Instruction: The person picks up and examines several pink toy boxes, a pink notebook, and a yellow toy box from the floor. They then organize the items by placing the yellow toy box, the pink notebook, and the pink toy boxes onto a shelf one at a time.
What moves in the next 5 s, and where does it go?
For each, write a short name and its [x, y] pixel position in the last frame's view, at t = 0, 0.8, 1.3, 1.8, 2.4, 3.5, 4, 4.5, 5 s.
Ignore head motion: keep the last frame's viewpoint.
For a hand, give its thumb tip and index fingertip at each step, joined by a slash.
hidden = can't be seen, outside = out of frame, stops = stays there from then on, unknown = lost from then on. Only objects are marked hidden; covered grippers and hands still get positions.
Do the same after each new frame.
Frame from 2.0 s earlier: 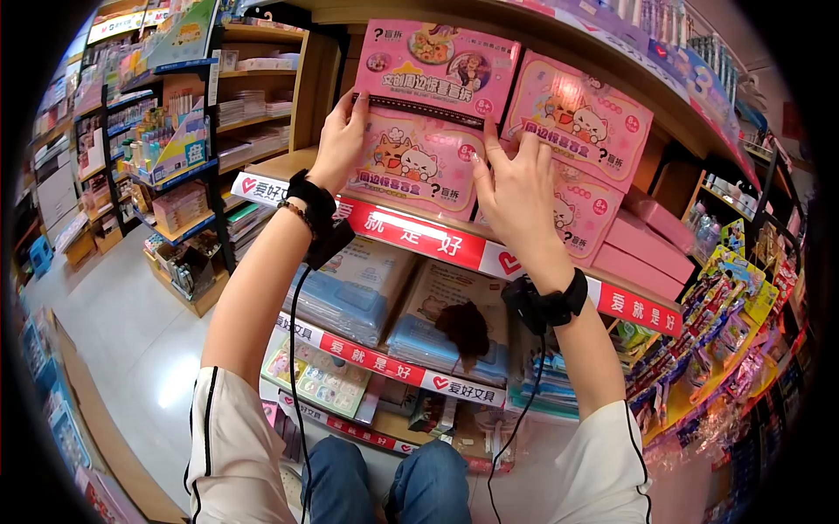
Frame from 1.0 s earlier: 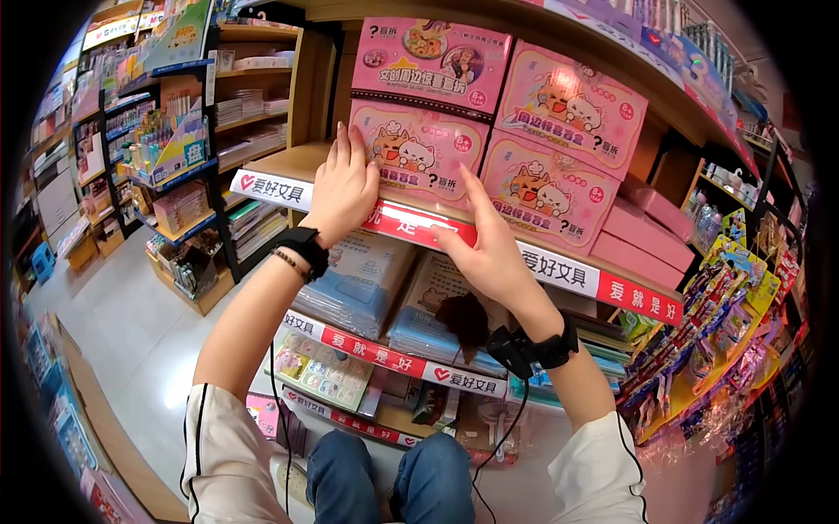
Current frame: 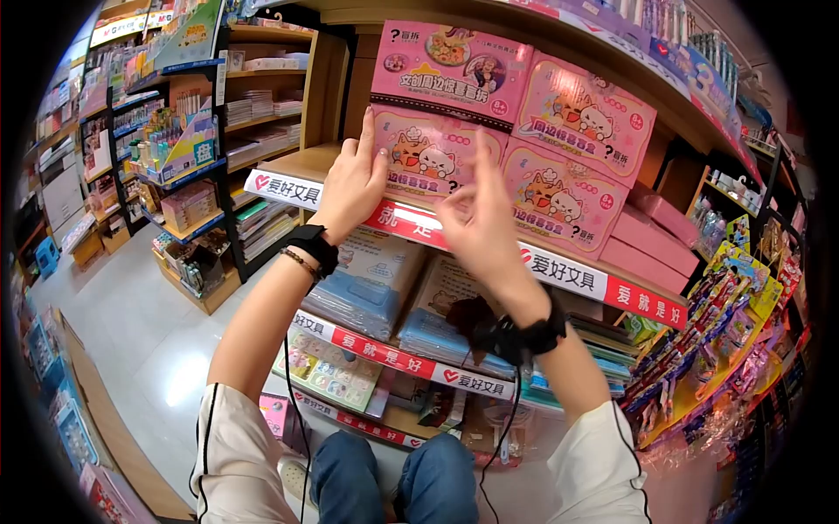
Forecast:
pink box with cartoon cats: [433, 159] [428, 155] [424, 156] [425, 158] [423, 157] [411, 154] stops
pink box with dark striped edge: [451, 73] [441, 72] [438, 68] [438, 68] [438, 69] [432, 63] stops
left hand: [382, 156]/[365, 113] [386, 168]/[365, 133] [378, 139]/[369, 108] [380, 138]/[370, 106] [367, 125]/[355, 119] [360, 89]/[363, 91] [363, 91]/[367, 90] [361, 91]/[364, 92] [350, 116]/[351, 120]
right hand: [443, 208]/[480, 138] [456, 219]/[487, 159] [468, 197]/[500, 133] [476, 190]/[496, 131] [478, 185]/[502, 148] [485, 119]/[482, 123] [487, 114]/[480, 118] [489, 117]/[486, 115] [454, 175]/[480, 154]

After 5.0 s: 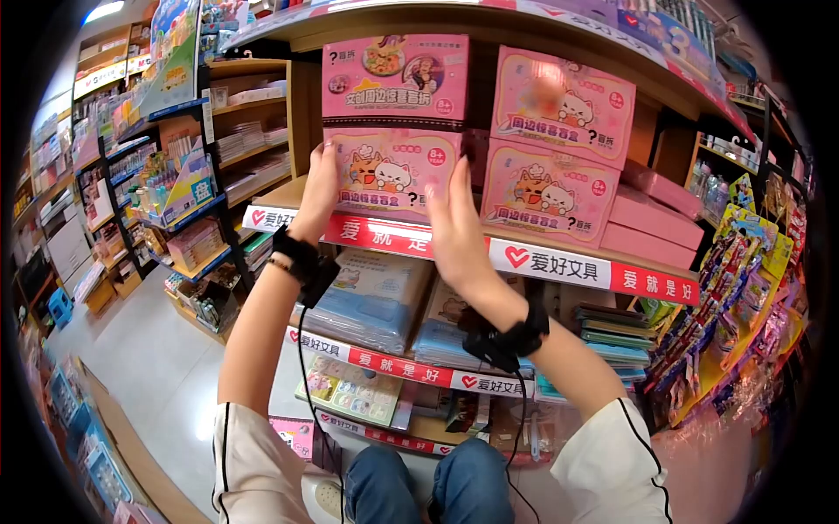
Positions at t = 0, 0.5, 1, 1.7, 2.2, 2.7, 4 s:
pink box with cartoon cats: [391, 172] [411, 173] [418, 174] [438, 192] stops
pink box with dark striped edge: [395, 81] [415, 82] [425, 85] [433, 96] stops
left hand: [329, 143]/[333, 146] [350, 133]/[357, 140] [413, 163]/[365, 143] [397, 198]/[356, 168] [322, 508]/[323, 500] outside [265, 462]/[257, 445]
right hand: [434, 188]/[460, 161] [592, 221]/[610, 189] [588, 163]/[614, 135] [608, 191]/[612, 167] outside outside [304, 449]/[312, 450]

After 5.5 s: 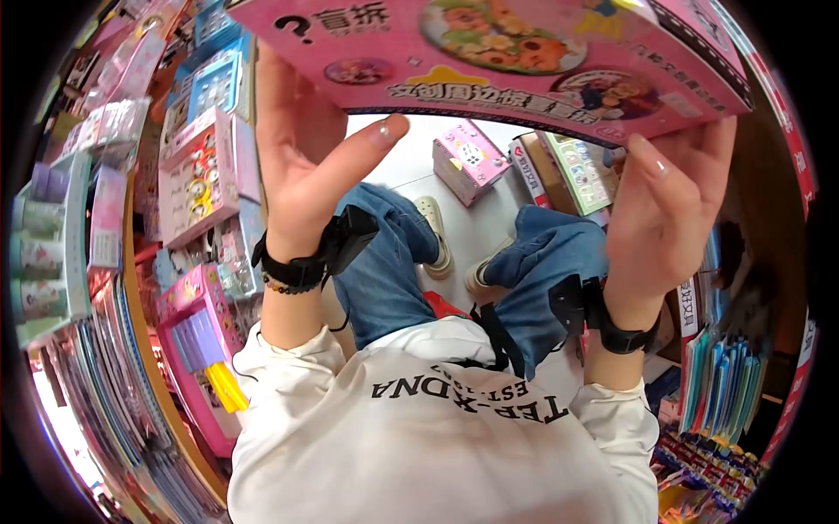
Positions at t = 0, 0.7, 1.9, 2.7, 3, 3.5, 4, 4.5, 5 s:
pink box with dark striped edge: [492, 59] [476, 80] hidden hidden hidden hidden hidden hidden hidden
left hand: [391, 130]/[311, 5] [336, 141]/[248, 23] unknown
right hand: [665, 152]/[690, 60] [645, 178]/[697, 63] unknown

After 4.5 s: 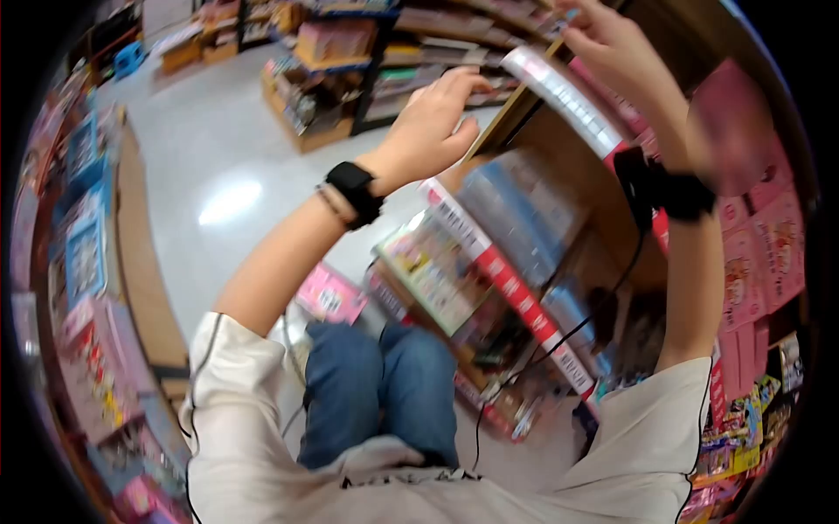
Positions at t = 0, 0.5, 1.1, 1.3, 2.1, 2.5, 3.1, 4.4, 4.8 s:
pink box with dark striped edge: [330, 295] [330, 295] [331, 297] [331, 302] [317, 219] [553, 42] [625, 54] [621, 73] [617, 70]
left hand: [471, 118]/[482, 82] [255, 339]/[262, 339] [295, 309]/[292, 290] [297, 307]/[297, 288] [281, 266]/[250, 226] [452, 91]/outside [588, 34]/outside [302, 272]/[305, 259] [288, 303]/[290, 290]
right hand: [565, 27]/[560, 12] [362, 375]/[356, 350] [346, 321]/[367, 321] [350, 322]/[363, 324] [372, 285]/[388, 237] [626, 230]/[705, 161] [680, 117]/[729, 87] [629, 50]/[636, 51] [612, 55]/[632, 57]

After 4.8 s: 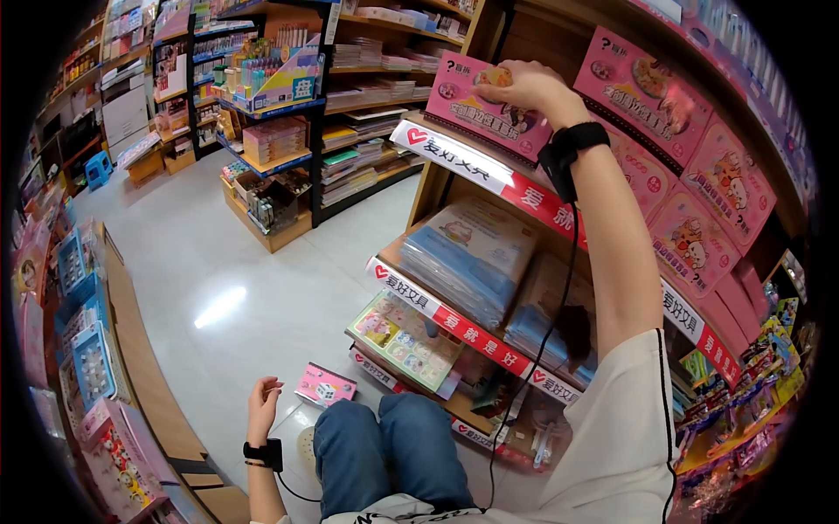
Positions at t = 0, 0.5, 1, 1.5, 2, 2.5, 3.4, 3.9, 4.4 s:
pink box with dark striped edge: [489, 106] [480, 111] hidden hidden hidden [507, 110] stops
pink box with dark striped edge: [325, 388] [325, 388] [325, 388] [326, 389] [303, 358] [237, 261] [497, 31] [497, 28] [484, 43]
left hand: [276, 391]/[275, 380] [289, 385]/[289, 380] [290, 404]/[288, 399] [301, 403]/[295, 388] [292, 377]/[276, 356] [231, 359]/[159, 351] [439, 32]/outside [444, 3]/[441, 16] [429, 58]/[433, 25]
right hand: [479, 94]/[506, 83] [478, 89]/[496, 89] [334, 373]/[334, 365] [344, 403]/[347, 403] [324, 365]/[324, 373] [307, 327]/[359, 204] [551, 48]/[584, 33] [539, 25]/[583, 16] [510, 36]/[531, 3]

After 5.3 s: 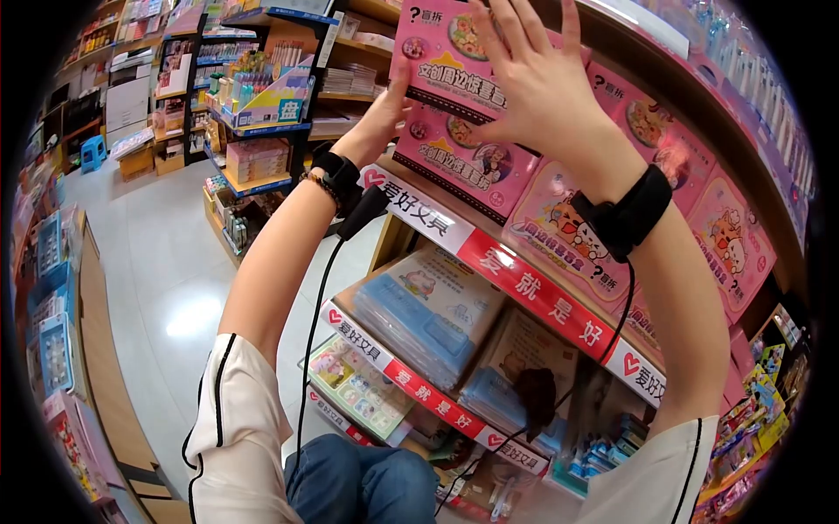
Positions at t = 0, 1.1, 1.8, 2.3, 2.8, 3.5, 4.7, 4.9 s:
pink box with dark striped edge: [478, 59] [501, 63] [501, 70] [499, 66] [496, 67] [493, 61] [501, 65] [503, 69]
left hand: [406, 67]/[428, 87] [458, 168]/[418, 97] [457, 166]/[419, 101] [458, 166]/[419, 100] [455, 165]/[417, 101] [438, 143]/[411, 83] [467, 91]/[442, 79] [463, 92]/[436, 81]
right hand: [486, 93]/outside [511, 107]/[485, 50] [504, 63]/[514, 29] [488, 103]/[502, 23] [502, 110]/[476, 25] [558, 95]/[548, 53] [549, 90]/[563, 45] [547, 70]/[559, 37]

